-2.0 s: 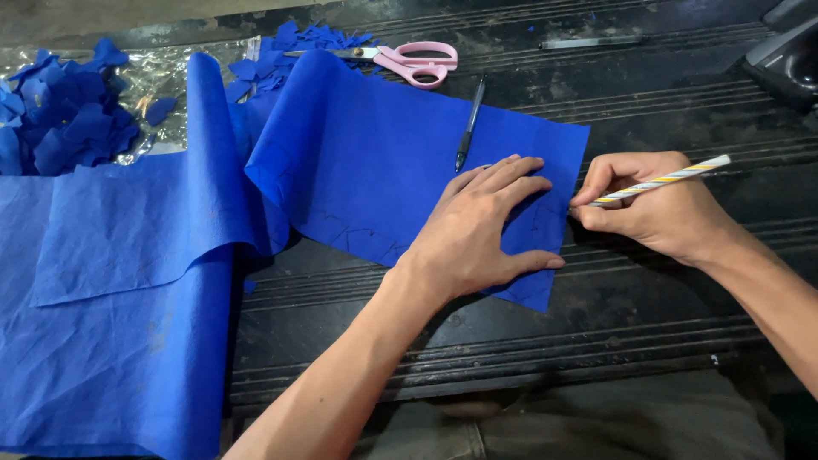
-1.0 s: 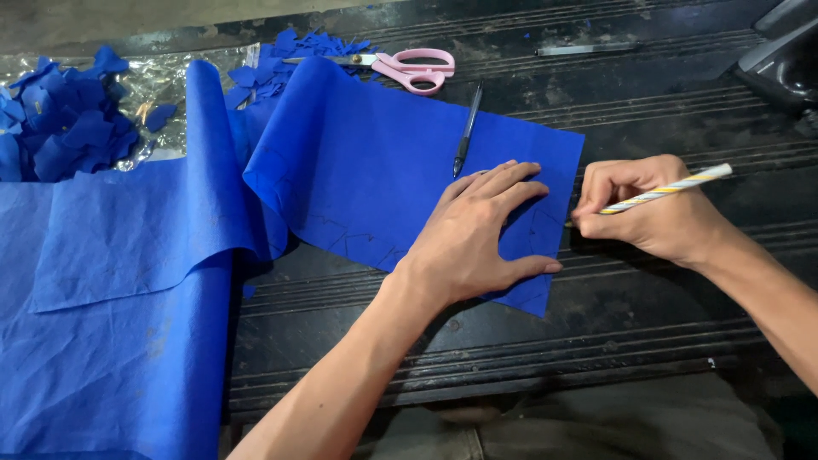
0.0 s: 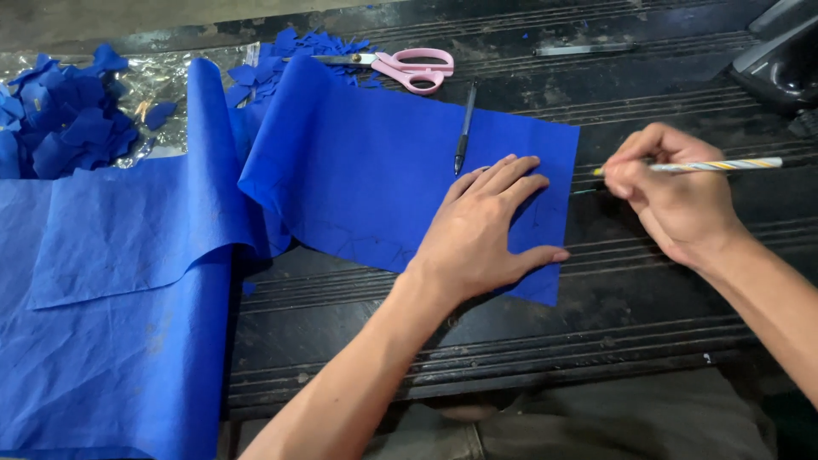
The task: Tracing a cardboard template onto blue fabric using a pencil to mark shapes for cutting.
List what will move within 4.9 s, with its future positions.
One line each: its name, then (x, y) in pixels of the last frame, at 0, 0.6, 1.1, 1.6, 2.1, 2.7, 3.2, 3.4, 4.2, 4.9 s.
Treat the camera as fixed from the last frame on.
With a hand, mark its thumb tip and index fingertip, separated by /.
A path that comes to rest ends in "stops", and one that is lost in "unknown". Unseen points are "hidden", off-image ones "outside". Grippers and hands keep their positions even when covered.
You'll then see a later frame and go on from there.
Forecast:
yellow and white striped pen: (690, 166) (674, 197) (617, 220) (639, 221) (632, 223) (641, 223) (653, 214) (648, 214) (663, 212) (643, 228)
small cardboard template: hidden (507, 194) (525, 199) (543, 212) (540, 213) (552, 216) (556, 219) (554, 224) (558, 232) (556, 234)
blue fabric strip with traced outlines: (409, 179) (411, 178) (415, 181) (428, 184) stops
left hand: (566, 255)/(547, 182) (511, 208)/(515, 179) (528, 209)/(532, 192) (547, 223)/(555, 199) (544, 222)/(553, 195) (559, 223)/(566, 197) (552, 218)/(560, 196) (547, 225)/(556, 218) (553, 234)/(562, 225) (550, 233)/(561, 226)
right hand: (610, 174)/(626, 168) (596, 187)/(606, 179) (559, 236)/(551, 192) (581, 240)/(573, 188) (579, 235)/(569, 182) (574, 270)/(574, 183) (591, 244)/(584, 181) (586, 252)/(578, 189) (607, 230)/(592, 191) (579, 241)/(572, 210)

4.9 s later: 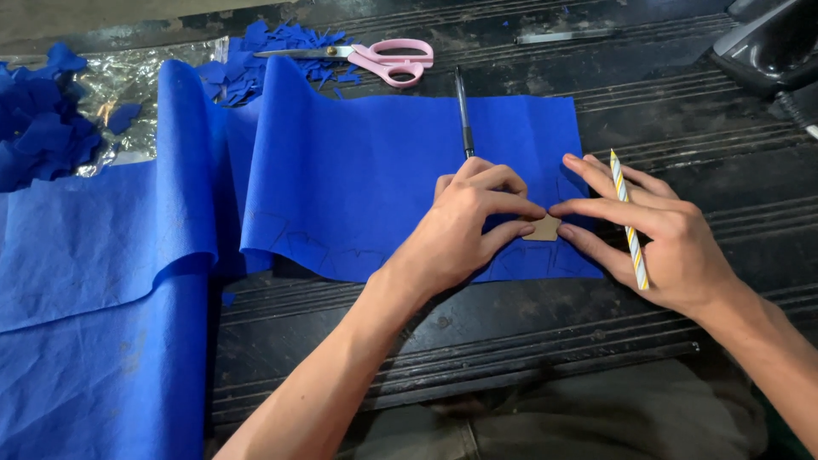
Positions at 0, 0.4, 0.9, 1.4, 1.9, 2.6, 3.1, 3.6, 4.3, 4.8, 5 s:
yellow and white striped pen: (629, 220) (647, 209) (633, 224) (629, 225) (630, 225) (717, 205) (665, 242) (623, 250) (649, 250) (667, 200) (700, 193)
left hand: (535, 228)/(547, 220) (535, 228)/(545, 220) (535, 229)/(545, 219) (538, 229)/(545, 225) (541, 226)/(547, 226) (534, 231)/(550, 226) (538, 229)/(546, 228) (538, 232)/(545, 228) (535, 227)/(543, 226) (535, 212)/(541, 213) (535, 211)/(541, 213)
right hand: (565, 234)/(557, 204) (588, 211)/(572, 191) (567, 233)/(563, 208) (562, 243)/(560, 216) (563, 243)/(560, 213) (697, 194)/(696, 156) (572, 243)/(587, 238) (543, 250)/(554, 246) (561, 231)/(576, 236) (598, 171)/(605, 172) (626, 166)/(643, 166)

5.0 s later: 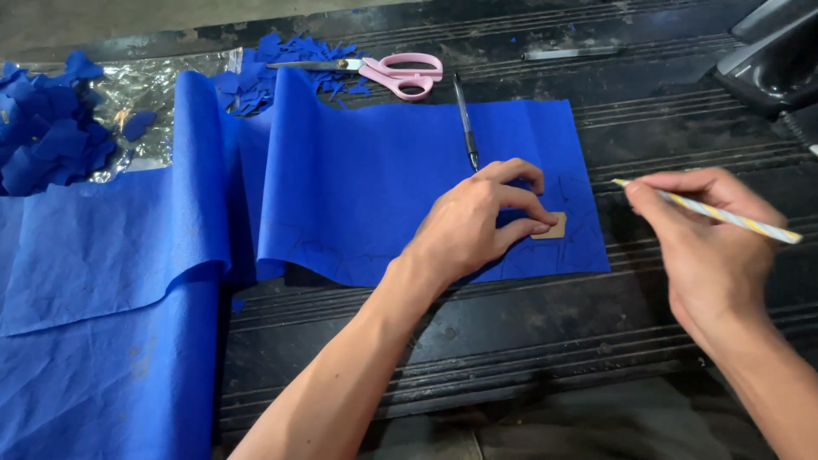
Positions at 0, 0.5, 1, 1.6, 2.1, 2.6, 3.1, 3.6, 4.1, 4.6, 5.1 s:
yellow and white striped pen: (708, 211) (658, 247) (625, 242) (628, 248) (634, 249) (645, 243) (638, 243) (631, 247) (643, 250) (666, 245) (657, 222)
right hand: (635, 182)/(652, 183) (571, 248)/(581, 243) (550, 247)/(563, 244) (552, 245)/(567, 247) (555, 244)/(572, 247) (567, 244)/(581, 246) (560, 242)/(574, 244) (557, 242)/(571, 246) (565, 243)/(581, 248) (586, 229)/(600, 239) (582, 218)/(592, 220)

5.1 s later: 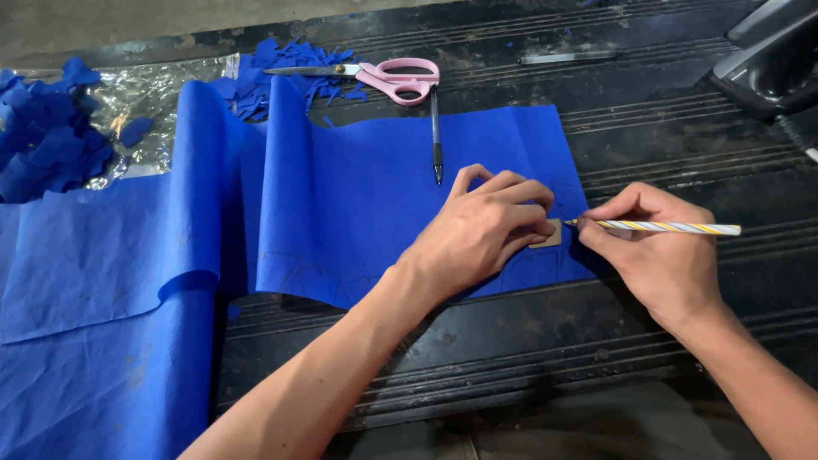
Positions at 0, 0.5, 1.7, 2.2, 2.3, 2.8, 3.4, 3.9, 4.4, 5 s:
yellow and white striped pen: (654, 226) (651, 229) (648, 222) (656, 231) (651, 226) (655, 231) (657, 235) (659, 238) (692, 210) (631, 206)
right hand: (579, 222)/(590, 225) (578, 222)/(588, 225) (576, 218)/(587, 217) (579, 233)/(595, 239) (577, 223)/(586, 225) (579, 229)/(593, 232) (577, 242)/(599, 247) (582, 247)/(603, 249) (645, 166)/(633, 176) (552, 242)/(551, 219)

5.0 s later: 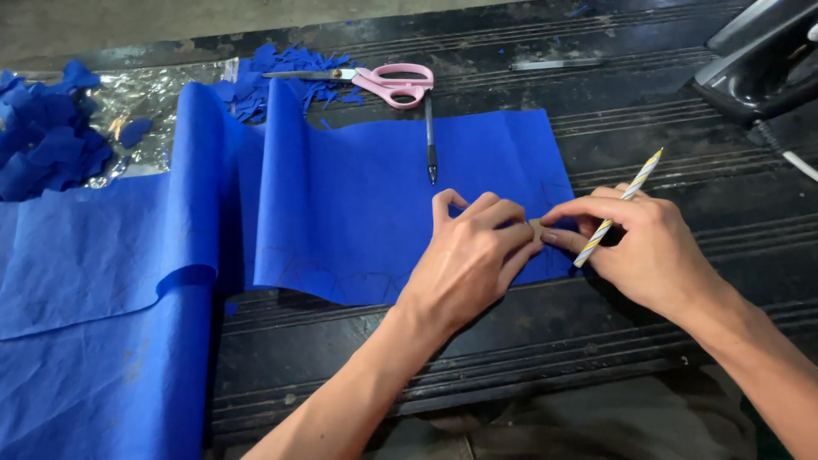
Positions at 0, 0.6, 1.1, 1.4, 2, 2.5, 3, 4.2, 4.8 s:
yellow and white striped pen: (619, 207) (626, 189) (610, 207) stops
right hand: (544, 242)/(543, 220) (561, 205)/(559, 190) (547, 224)/(547, 217) (541, 226)/(547, 218) (542, 225)/(551, 221) (542, 223)/(548, 218) (542, 226)/(552, 223) (543, 221)/(548, 219) (544, 219)/(551, 217)

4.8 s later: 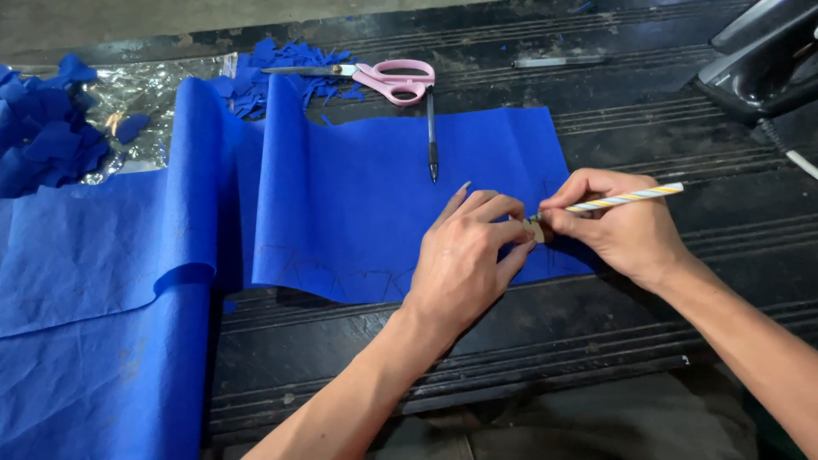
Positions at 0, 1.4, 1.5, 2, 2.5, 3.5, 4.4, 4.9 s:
yellow and white striped pen: (610, 202) (606, 161) (591, 160) (576, 157) (568, 155) (572, 157) (574, 166) (586, 161)
right hand: (542, 214)/(549, 211) (555, 193)/(552, 187) (543, 200)/(542, 194) (542, 200)/(537, 207) (536, 199)/(535, 205) (539, 200)/(537, 207) (538, 206)/(538, 209) (543, 198)/(546, 199)

